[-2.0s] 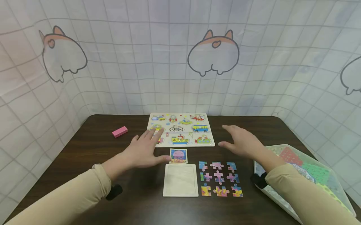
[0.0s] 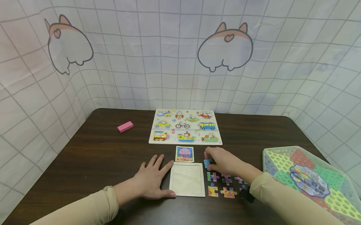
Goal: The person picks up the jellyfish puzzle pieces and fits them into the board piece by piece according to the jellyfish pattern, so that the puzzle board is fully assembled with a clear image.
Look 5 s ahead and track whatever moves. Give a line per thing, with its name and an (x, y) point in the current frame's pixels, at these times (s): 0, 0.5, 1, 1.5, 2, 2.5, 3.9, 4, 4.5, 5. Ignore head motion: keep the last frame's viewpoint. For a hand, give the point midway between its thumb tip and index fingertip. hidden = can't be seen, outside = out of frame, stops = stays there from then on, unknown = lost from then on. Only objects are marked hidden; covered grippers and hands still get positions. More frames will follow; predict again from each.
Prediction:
blue and pink corner puzzle piece: (208, 164) (198, 165) (183, 171) (179, 169) stops
right hand: (205, 163) (197, 162) (183, 166) (180, 166) (181, 166) (183, 169) (197, 171) (197, 174) (196, 176) unknown

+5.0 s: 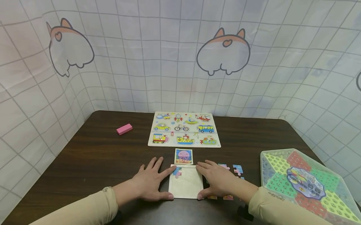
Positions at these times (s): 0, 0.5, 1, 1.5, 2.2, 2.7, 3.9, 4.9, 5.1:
pink jellyfish head puzzle piece: (223, 167) (223, 167) (223, 167) (223, 167) (217, 165) (204, 163) (184, 172) stops

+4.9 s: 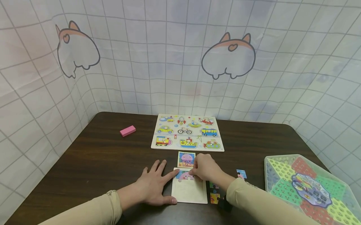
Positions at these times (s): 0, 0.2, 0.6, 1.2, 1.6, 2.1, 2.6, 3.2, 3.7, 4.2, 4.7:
blue corner puzzle piece with pink patch: (241, 174) (241, 174) (241, 174) (241, 174) (241, 174) (242, 172) (240, 167) (224, 164) (204, 172) (199, 176) (198, 176)
right hand: (191, 171) (191, 171) (195, 170) (224, 165) (237, 168) (237, 170) (235, 166) (222, 161) (204, 167) (199, 171) (200, 171)

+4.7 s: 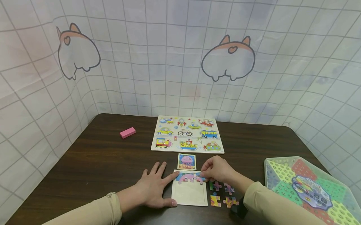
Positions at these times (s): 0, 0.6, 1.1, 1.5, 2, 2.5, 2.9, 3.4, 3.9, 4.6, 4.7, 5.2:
green and pink edge puzzle piece: (215, 186) (215, 186) (215, 186) (215, 186) (215, 186) (215, 186) (215, 186) (214, 186) (214, 184) (206, 180) (203, 179) (187, 186)
right hand: (200, 173) (197, 175) (197, 175) (198, 174) (198, 173) (212, 170) (215, 176) (213, 183) (214, 182) (205, 176) (202, 176) (187, 180)

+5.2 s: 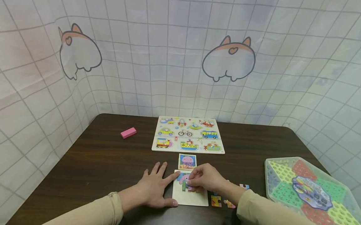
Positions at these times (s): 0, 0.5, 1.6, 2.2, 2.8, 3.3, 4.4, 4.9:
pink and purple four-tab puzzle piece: (228, 183) (228, 183) (228, 183) (228, 183) (228, 183) (229, 187) (224, 177) (207, 177)
right hand: (187, 180) (182, 181) (183, 181) (188, 179) (219, 174) (225, 181) (222, 172) (205, 174)

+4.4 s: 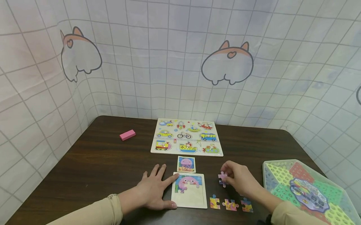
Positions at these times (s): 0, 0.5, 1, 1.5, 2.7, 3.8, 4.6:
pink and purple four-tab puzzle piece: (223, 179) (206, 179) (191, 189) stops
right hand: (220, 174) (204, 176) (191, 182) (189, 184) (189, 184) (203, 175) (239, 180)

